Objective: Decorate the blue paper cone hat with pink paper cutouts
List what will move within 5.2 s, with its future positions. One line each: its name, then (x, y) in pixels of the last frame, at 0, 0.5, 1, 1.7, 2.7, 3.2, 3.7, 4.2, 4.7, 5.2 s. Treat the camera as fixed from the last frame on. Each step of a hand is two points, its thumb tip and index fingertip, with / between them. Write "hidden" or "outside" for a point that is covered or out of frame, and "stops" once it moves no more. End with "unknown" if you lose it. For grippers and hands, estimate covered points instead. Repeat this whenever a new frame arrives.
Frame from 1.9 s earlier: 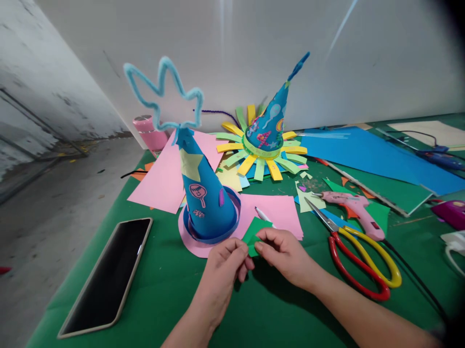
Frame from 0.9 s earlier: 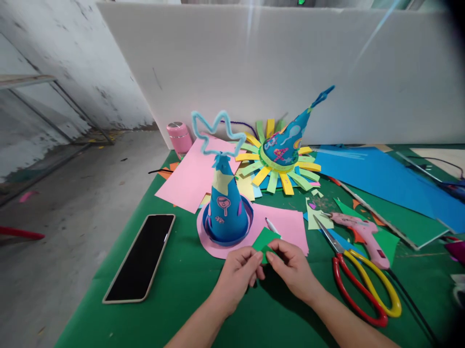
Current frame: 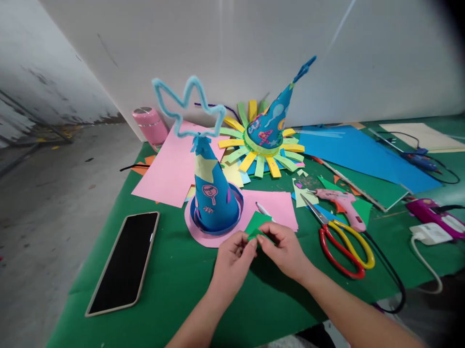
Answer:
left hand: (256, 239)/(255, 253) (253, 239)/(252, 252) (253, 235)/(254, 249) (250, 233)/(251, 242) (254, 237)/(250, 247) (259, 242)/(256, 250) (255, 239)/(257, 246) (254, 238)/(254, 246) (250, 235)/(248, 245) (251, 236)/(255, 246)
right hand: (259, 236)/(262, 244) (257, 237)/(258, 246) (263, 228)/(265, 240) (259, 235)/(257, 229) (265, 252)/(257, 247) (263, 250)/(262, 244) (263, 245)/(263, 243) (260, 241)/(265, 234) (262, 247)/(259, 241) (259, 244)/(259, 245)

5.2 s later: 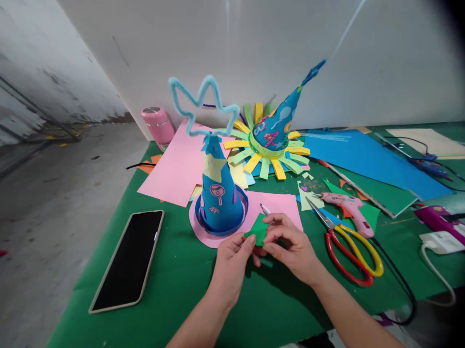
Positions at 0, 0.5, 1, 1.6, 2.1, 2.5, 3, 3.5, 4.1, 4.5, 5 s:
left hand: (257, 238)/(260, 248) (259, 239)/(264, 251) (260, 241)/(264, 251) (257, 238)/(263, 252) (261, 241)/(264, 254) (262, 243)/(265, 254) (263, 245)/(268, 254) (265, 246)/(270, 255) (271, 248)/(271, 252) (266, 242)/(268, 246) (262, 240)/(267, 246)
right hand: (265, 247)/(265, 248) (264, 241)/(270, 247) (262, 239)/(268, 246) (266, 243)/(269, 248) (267, 249)/(263, 249) (265, 246)/(269, 245) (265, 243)/(271, 242) (265, 243)/(275, 236) (266, 242)/(272, 226) (267, 239)/(267, 239) (264, 237)/(267, 240)

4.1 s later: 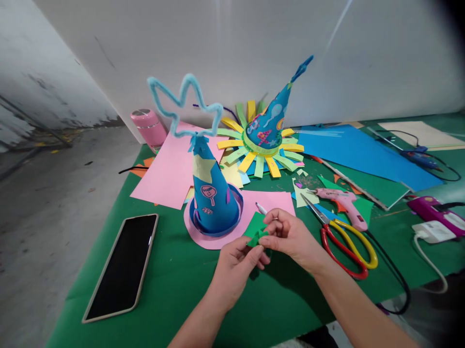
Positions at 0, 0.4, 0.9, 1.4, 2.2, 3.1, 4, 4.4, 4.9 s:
left hand: (265, 247)/(266, 252) (260, 242)/(262, 245) (256, 240)/(261, 246) (252, 238)/(261, 247) (261, 244)/(259, 248) (259, 241)/(258, 251) (261, 245)/(262, 257) (259, 231)/(266, 243) (257, 231)/(263, 241)
right hand: (260, 241)/(266, 225) (260, 238)/(261, 238) (258, 236)/(261, 239) (257, 235)/(260, 239) (255, 236)/(263, 243) (263, 232)/(265, 250) (258, 238)/(264, 248) (263, 231)/(269, 240) (261, 221)/(263, 235)

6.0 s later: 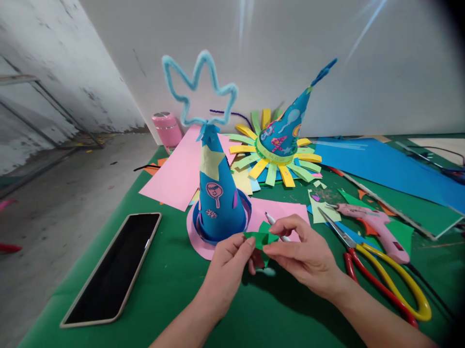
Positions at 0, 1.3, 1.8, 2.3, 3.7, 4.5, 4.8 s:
left hand: (257, 239)/(259, 262) (262, 252)/(257, 265) (262, 250)/(264, 268) (264, 247)/(265, 264) (264, 254)/(265, 274) (263, 255)/(261, 272) (267, 255)/(262, 273)
right hand: (275, 253)/(262, 252) (270, 254)/(267, 253) (268, 248)/(266, 248) (271, 250)/(268, 251) (275, 263)/(269, 268) stops

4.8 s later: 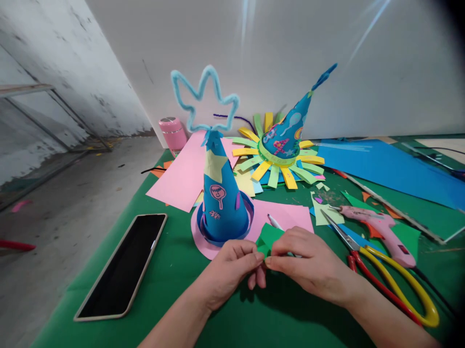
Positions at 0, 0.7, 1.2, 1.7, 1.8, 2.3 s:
left hand: (269, 255)/(264, 273) (262, 245)/(266, 265) (262, 244)/(268, 266) (264, 247)/(266, 270) (264, 246)/(268, 266) (265, 242)/(266, 255)
right hand: (276, 264)/(268, 267) (277, 248)/(270, 231) (267, 242)/(272, 247) (267, 241)/(272, 247) (266, 240)/(273, 248) (268, 239)/(269, 247)

